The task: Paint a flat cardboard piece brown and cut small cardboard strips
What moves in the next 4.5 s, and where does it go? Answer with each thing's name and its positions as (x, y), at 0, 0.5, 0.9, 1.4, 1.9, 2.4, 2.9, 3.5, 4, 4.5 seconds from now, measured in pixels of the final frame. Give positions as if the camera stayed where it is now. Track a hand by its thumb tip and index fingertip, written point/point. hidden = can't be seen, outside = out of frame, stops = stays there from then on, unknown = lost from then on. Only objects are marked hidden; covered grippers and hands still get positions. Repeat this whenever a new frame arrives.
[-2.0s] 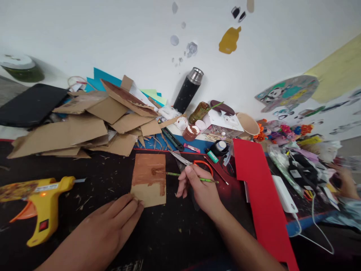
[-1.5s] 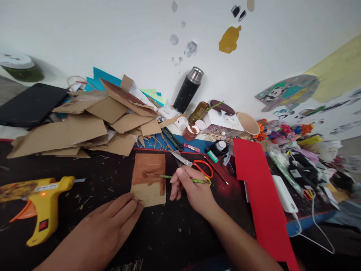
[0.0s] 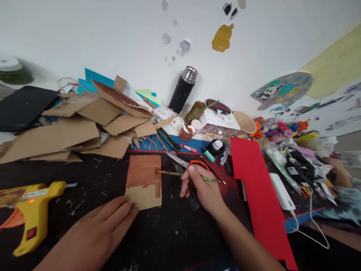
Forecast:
green-handled paintbrush: (186, 176) (186, 176) (181, 173) (175, 170) (160, 168) (181, 166) (161, 165) (169, 162) (170, 163) (175, 159)
right hand: (188, 164)/(182, 178) (187, 164)/(182, 179) (180, 162)/(174, 176) (173, 158)/(169, 174) (155, 156)/(152, 173) (180, 154)/(175, 168) (158, 154)/(154, 169) (168, 150)/(164, 165) (168, 151)/(164, 166) (174, 147)/(170, 162)

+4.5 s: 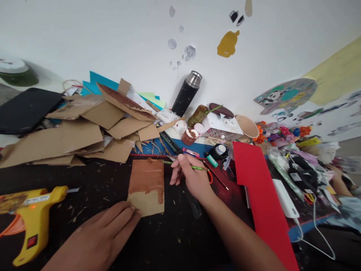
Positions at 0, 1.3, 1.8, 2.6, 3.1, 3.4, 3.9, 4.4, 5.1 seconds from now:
green-handled paintbrush: (179, 165) (184, 169) (173, 163) (190, 181) (192, 184) (192, 178) (196, 185) (197, 191) (191, 190)
left hand: (108, 230)/(141, 216) (108, 230)/(142, 217) (108, 232)/(142, 216) (113, 226)/(141, 214) (119, 221)/(142, 211) (121, 220)/(142, 211) stops
right hand: (179, 153)/(173, 167) (184, 157)/(178, 171) (171, 152)/(167, 166) (191, 169)/(184, 183) (193, 170)/(185, 185) (194, 167)/(185, 179) (197, 173)/(188, 187) (199, 180)/(190, 195) (193, 178)/(185, 193)

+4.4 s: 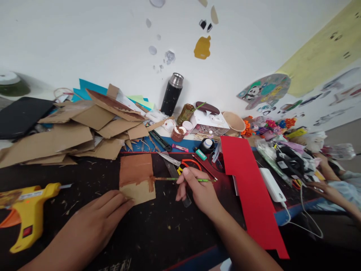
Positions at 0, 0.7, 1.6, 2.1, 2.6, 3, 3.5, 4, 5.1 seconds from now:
green-handled paintbrush: (182, 179) (177, 179) (163, 180) (160, 180) (153, 181) (147, 180) (147, 181) (145, 173) (165, 181)
left hand: (116, 213)/(135, 205) (114, 212)/(134, 205) (103, 220)/(134, 206) (105, 219)/(135, 206) (105, 221)/(134, 207) (108, 220)/(136, 208) (108, 220)/(136, 207) (109, 220)/(134, 206) (102, 222)/(132, 209)
right hand: (182, 168)/(176, 184) (177, 166)/(173, 183) (161, 169)/(158, 186) (158, 168)/(156, 185) (150, 169)/(149, 187) (143, 169)/(141, 186) (143, 169)/(141, 188) (141, 162)/(139, 180) (165, 170)/(162, 186)

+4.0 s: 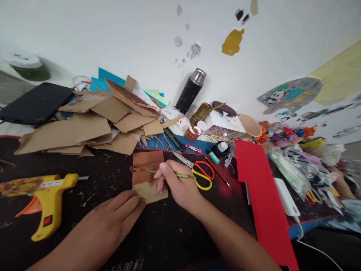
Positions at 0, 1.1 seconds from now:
green-handled paintbrush: (162, 173) (182, 184)
right hand: (160, 162)/(155, 179) (183, 172)/(176, 188)

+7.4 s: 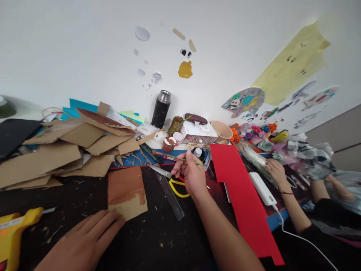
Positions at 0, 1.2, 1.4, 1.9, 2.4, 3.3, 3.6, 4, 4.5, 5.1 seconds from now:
green-handled paintbrush: (184, 161) (157, 195) (166, 193) (154, 198) (170, 191) (167, 188) (170, 187) (167, 186) (176, 191) (173, 190)
left hand: (96, 236)/(125, 220) (97, 245)/(121, 225) (101, 245)/(121, 226) (103, 251)/(120, 230) stops
right hand: (187, 148)/(179, 157) (161, 181)/(155, 196) (172, 179)/(166, 194) (154, 184)/(151, 200) (171, 178)/(167, 192) (168, 174)/(164, 189) (170, 174)/(167, 188) (167, 174)/(164, 188) (176, 178)/(173, 193) (173, 177)/(170, 191)

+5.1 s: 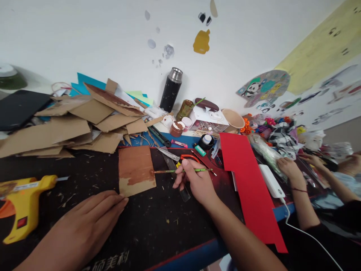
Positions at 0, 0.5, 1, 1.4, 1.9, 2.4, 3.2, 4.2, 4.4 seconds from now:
green-handled paintbrush: (181, 172) (184, 176) (174, 182) (178, 179) (166, 185) (168, 185) (161, 180) (161, 170) (152, 173)
left hand: (110, 220)/(128, 205) (109, 220)/(128, 205) (112, 218)/(128, 204) (109, 218)/(128, 205) (111, 218)/(128, 206) (108, 216)/(128, 205) (107, 217)/(130, 202) (112, 212)/(129, 200) (112, 213)/(128, 199)
right hand: (182, 158)/(177, 173) (185, 162)/(179, 178) (175, 168)/(170, 184) (178, 165)/(173, 181) (164, 175)/(160, 192) (166, 176)/(161, 192) (159, 170)/(156, 187) (157, 158)/(154, 176) (149, 162)/(148, 179)

